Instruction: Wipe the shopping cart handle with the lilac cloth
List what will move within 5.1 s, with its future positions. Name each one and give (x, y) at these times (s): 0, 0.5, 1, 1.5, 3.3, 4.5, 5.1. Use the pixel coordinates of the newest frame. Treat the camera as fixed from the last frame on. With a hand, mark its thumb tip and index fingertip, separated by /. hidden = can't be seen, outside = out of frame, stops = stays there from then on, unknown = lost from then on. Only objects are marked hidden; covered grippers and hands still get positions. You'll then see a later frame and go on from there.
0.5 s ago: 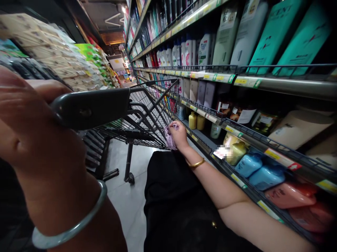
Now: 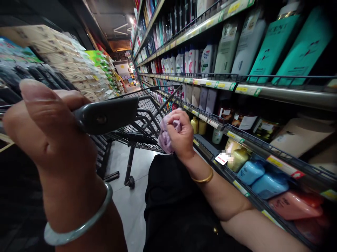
lilac cloth: (167, 133) (159, 126) (157, 126) (165, 113) (155, 43) (152, 65) (175, 83)
dark wire shopping cart: hidden hidden (118, 124) (135, 123) hidden (140, 125) (143, 121)
right hand: (168, 125)/(167, 125) (159, 126)/(155, 126) (158, 119)/(154, 118) (165, 106)/(163, 107) (142, 80)/(147, 79) (144, 65)/(146, 69) (146, 74)/(155, 77)

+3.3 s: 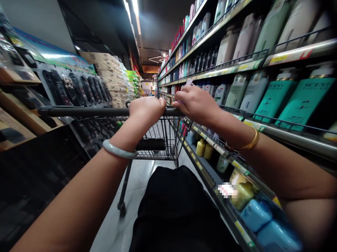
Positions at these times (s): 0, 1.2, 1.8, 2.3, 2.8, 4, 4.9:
lilac cloth: (187, 87) (181, 96) (193, 110) (188, 97) (192, 104) (186, 107) (207, 103)
dark wire shopping cart: hidden (160, 134) (164, 131) (160, 134) (161, 135) (168, 133) (168, 134)
right hand: (173, 105)/(176, 104) (176, 96)/(175, 98) (176, 102)/(180, 103) (180, 104)/(177, 95) (184, 101)/(188, 101) (175, 97)/(179, 100) (193, 109)/(190, 106)

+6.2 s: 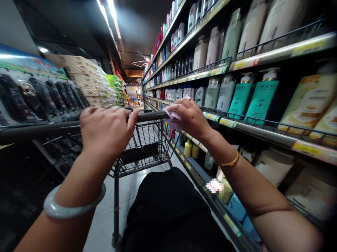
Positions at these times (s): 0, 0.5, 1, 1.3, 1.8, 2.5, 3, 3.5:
lilac cloth: (173, 115) (183, 114) (171, 128) (150, 131) (166, 129) (161, 133) (170, 133) (152, 141)
dark wire shopping cart: (138, 139) (140, 140) (143, 135) (145, 139) (147, 140) (146, 141) (150, 137) (147, 139)
left hand: (139, 112)/(130, 121) (131, 114)/(130, 122) (138, 116)/(133, 126) (139, 117)/(132, 129) (140, 117)/(133, 126) (141, 118)/(135, 123) (140, 119)/(133, 126) (141, 119)/(136, 120)
right hand: (171, 117)/(167, 110) (173, 124)/(168, 118) (170, 124)/(171, 121) (153, 130)/(150, 125) (163, 132)/(160, 127) (159, 136)/(155, 132) (169, 134)/(170, 131) (151, 145)/(150, 139)

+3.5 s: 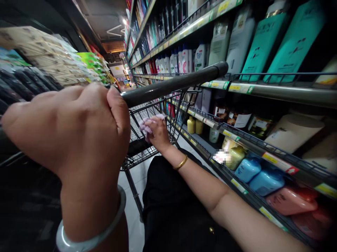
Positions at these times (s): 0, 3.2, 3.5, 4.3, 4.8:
lilac cloth: (150, 125) hidden hidden (6, 106) outside
dark wire shopping cart: (136, 130) hidden hidden (118, 139) (127, 139)

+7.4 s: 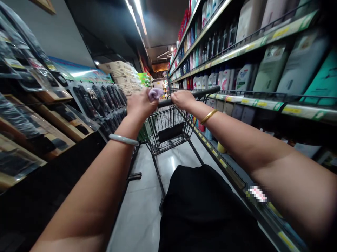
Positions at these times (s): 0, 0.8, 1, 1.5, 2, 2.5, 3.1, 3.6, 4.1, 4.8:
lilac cloth: (155, 94) (169, 92) (173, 93) (183, 105) (192, 119) (199, 126) (204, 121) (203, 125) (201, 124) (213, 118)
dark wire shopping cart: (167, 122) (175, 118) (175, 118) (174, 124) (169, 124) (172, 124) (171, 125) (172, 123) (169, 125) (168, 126)
left hand: (157, 99)/(152, 96) (168, 98)/(167, 95) (174, 98)/(173, 94) (184, 109)/(184, 104) (192, 122)/(191, 114) (200, 128)/(199, 123) (203, 125)/(202, 119) (203, 126)/(201, 120) (200, 126)/(199, 120) (213, 121)/(212, 115)
right hand: (170, 94)/(173, 99) (175, 85)/(175, 95) (172, 90)/(174, 98) (204, 74)/(198, 99) (202, 93)/(206, 96) (213, 92)/(215, 98) (219, 89)/(222, 95) (209, 97)/(210, 102) (223, 96)/(223, 101) (230, 96)/(230, 100)

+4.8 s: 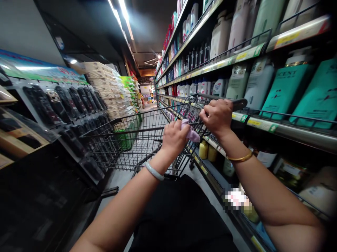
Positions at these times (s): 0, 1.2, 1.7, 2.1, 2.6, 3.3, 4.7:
lilac cloth: (189, 131) (176, 144) (181, 143) (170, 154) (162, 154) (163, 138) (155, 154)
left hand: (188, 134)/(188, 128) (174, 148)/(172, 140) (180, 148)/(178, 140) (168, 156)/(167, 150) (162, 157)/(160, 152) (164, 142)/(160, 135) (157, 157)/(154, 151)
right hand: (203, 110)/(203, 113) (178, 126)/(185, 127) stops

